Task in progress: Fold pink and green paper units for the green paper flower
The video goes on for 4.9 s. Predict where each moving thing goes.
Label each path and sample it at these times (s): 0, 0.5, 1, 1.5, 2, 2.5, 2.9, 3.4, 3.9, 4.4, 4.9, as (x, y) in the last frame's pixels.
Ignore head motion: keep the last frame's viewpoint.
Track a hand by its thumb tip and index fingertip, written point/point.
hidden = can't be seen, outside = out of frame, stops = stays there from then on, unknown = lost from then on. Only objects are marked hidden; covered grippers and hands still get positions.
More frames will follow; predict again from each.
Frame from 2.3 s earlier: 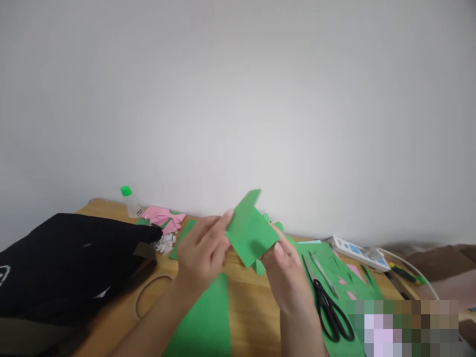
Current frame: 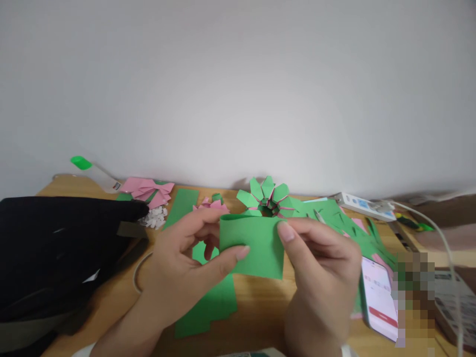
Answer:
green paper strip: (252, 246) (253, 253) (254, 257) (254, 243) (242, 237) (252, 232) (247, 235) (243, 254) (241, 256) (244, 252) (242, 257)
left hand: (242, 246)/(230, 217) (230, 229)/(234, 227) (230, 221)/(231, 228) (248, 236)/(247, 238) (220, 217)/(216, 213) (235, 226)/(222, 225) (215, 219)/(209, 220) (233, 225)/(239, 238) (237, 230)/(247, 241) (232, 228)/(240, 239) (240, 233)/(249, 244)
right hand: (277, 228)/(275, 234) (275, 229)/(273, 238) (276, 229)/(272, 237) (281, 228)/(278, 232) (277, 233)/(271, 242) (292, 238)/(284, 244) (288, 256)/(279, 257) (255, 233)/(251, 223) (251, 236)/(249, 240) (273, 230)/(271, 238) (261, 234)/(257, 243)

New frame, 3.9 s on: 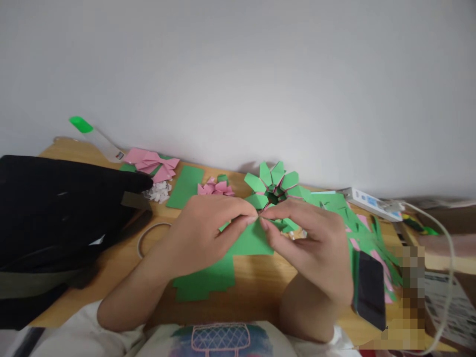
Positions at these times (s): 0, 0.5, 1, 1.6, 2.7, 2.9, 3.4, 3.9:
green paper strip: (251, 239) (255, 235) (254, 240) (282, 226) (260, 210) (257, 212) (261, 205) (262, 216)
left hand: (248, 212)/(256, 224) (243, 210)/(251, 221) (253, 216)/(261, 228) (228, 200)/(234, 211) (268, 229)/(268, 181) (262, 215)/(262, 180) (253, 201)/(246, 182) (257, 218)/(262, 193)
right hand: (264, 220)/(261, 224) (288, 216)/(286, 224) (276, 219)/(272, 228) (307, 213)/(307, 217) (268, 218)/(281, 231) (275, 220)/(285, 231) (291, 197)/(294, 196) (264, 213)/(262, 207)

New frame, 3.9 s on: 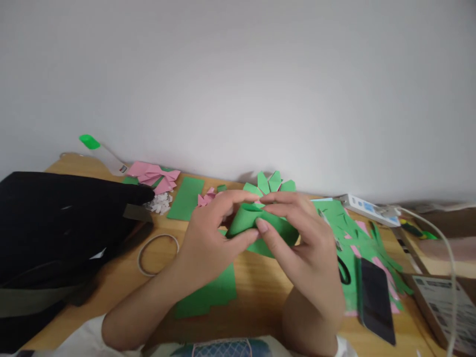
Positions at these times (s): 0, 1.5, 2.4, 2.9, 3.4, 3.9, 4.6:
green paper strip: (260, 224) (261, 237) (259, 239) (255, 238) (253, 243) (253, 242) (253, 231)
left hand: (256, 226)/(259, 202) (258, 234)/(264, 218) (256, 227)/(260, 223) (247, 209)/(245, 219) (247, 229)/(227, 242) (243, 209)/(241, 218) (242, 211)/(244, 218)
right hand: (262, 221)/(260, 215) (261, 226)/(265, 228) (260, 227)/(264, 231) (261, 225)/(267, 232) (259, 229)/(263, 238) (268, 226)/(271, 236) (276, 230)/(278, 243)

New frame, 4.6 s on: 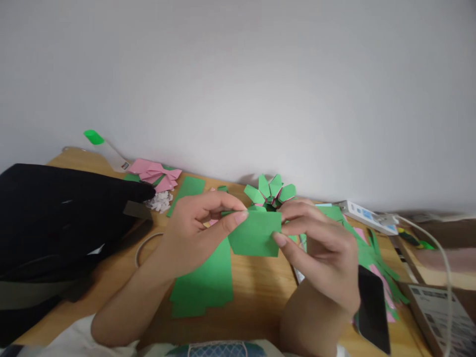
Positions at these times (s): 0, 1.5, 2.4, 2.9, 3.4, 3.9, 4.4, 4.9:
green paper strip: (254, 233) (268, 241) (259, 221) (256, 218) (252, 230) stops
left hand: (245, 212)/(245, 219) (229, 200)/(232, 210) (248, 209)/(245, 208) (249, 216)/(254, 216) (257, 221)/(254, 233) (258, 224)/(258, 237) stops
right hand: (276, 233)/(279, 246) (288, 223)/(290, 229) (313, 222)/(291, 200) (260, 221)/(265, 208) (257, 231)/(265, 237) (255, 232)/(263, 236) (256, 234)/(264, 235) (270, 225)/(272, 221)

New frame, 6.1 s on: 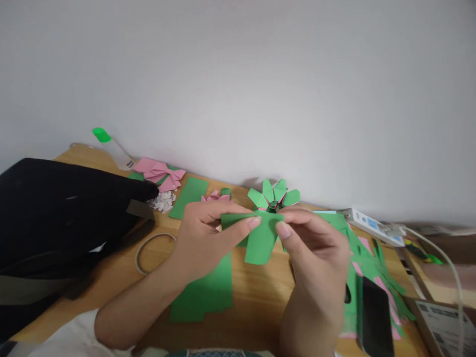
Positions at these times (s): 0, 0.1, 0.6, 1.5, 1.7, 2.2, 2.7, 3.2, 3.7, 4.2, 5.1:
green paper strip: (258, 233) (257, 229) (252, 258) (235, 226) (248, 237) (243, 229) (263, 231) (292, 262) (315, 264) (287, 243) (280, 228)
left hand: (257, 219)/(262, 224) (255, 215)/(257, 221) (255, 231)/(256, 241) (228, 197)/(232, 205) (242, 211)/(243, 222) (238, 202)/(239, 210) (253, 222)/(250, 188) (281, 308)/(299, 262) (284, 282)/(309, 297) (270, 233)/(266, 227) (269, 226)/(285, 214)
right hand: (276, 224)/(279, 223) (274, 224)/(277, 226) (257, 239)/(259, 251) (285, 227)/(282, 237) (268, 228)/(263, 227) (284, 228)/(281, 238) (286, 224)/(285, 225) (291, 280)/(299, 263) (302, 275)/(324, 256) (282, 236)/(281, 237) (279, 224)/(282, 228)

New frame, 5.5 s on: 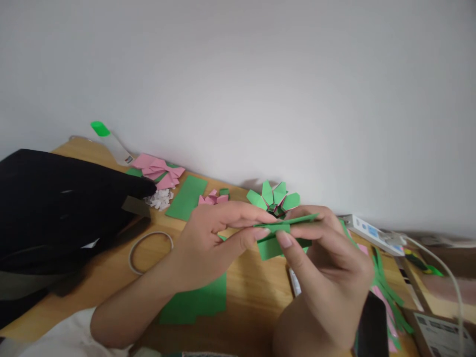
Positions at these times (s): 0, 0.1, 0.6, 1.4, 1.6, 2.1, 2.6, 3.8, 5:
green paper strip: (280, 235) (279, 235) (278, 234) (282, 241) (283, 241) (282, 235) (281, 235) (274, 239) (264, 207)
left hand: (267, 228)/(283, 226) (267, 228)/(283, 227) (266, 226)/(280, 227) (265, 224)/(272, 221) (264, 225)/(272, 221) (263, 223)/(268, 217) (262, 219)/(268, 217) (258, 223)/(265, 207) (238, 189)/(242, 178)
right hand: (278, 231)/(281, 238) (278, 232)/(280, 239) (277, 231)/(280, 237) (276, 228)/(292, 220) (276, 228)/(291, 218) (269, 230)/(297, 200) (267, 228)/(270, 226) (268, 238)/(266, 240) (281, 237)/(292, 203)

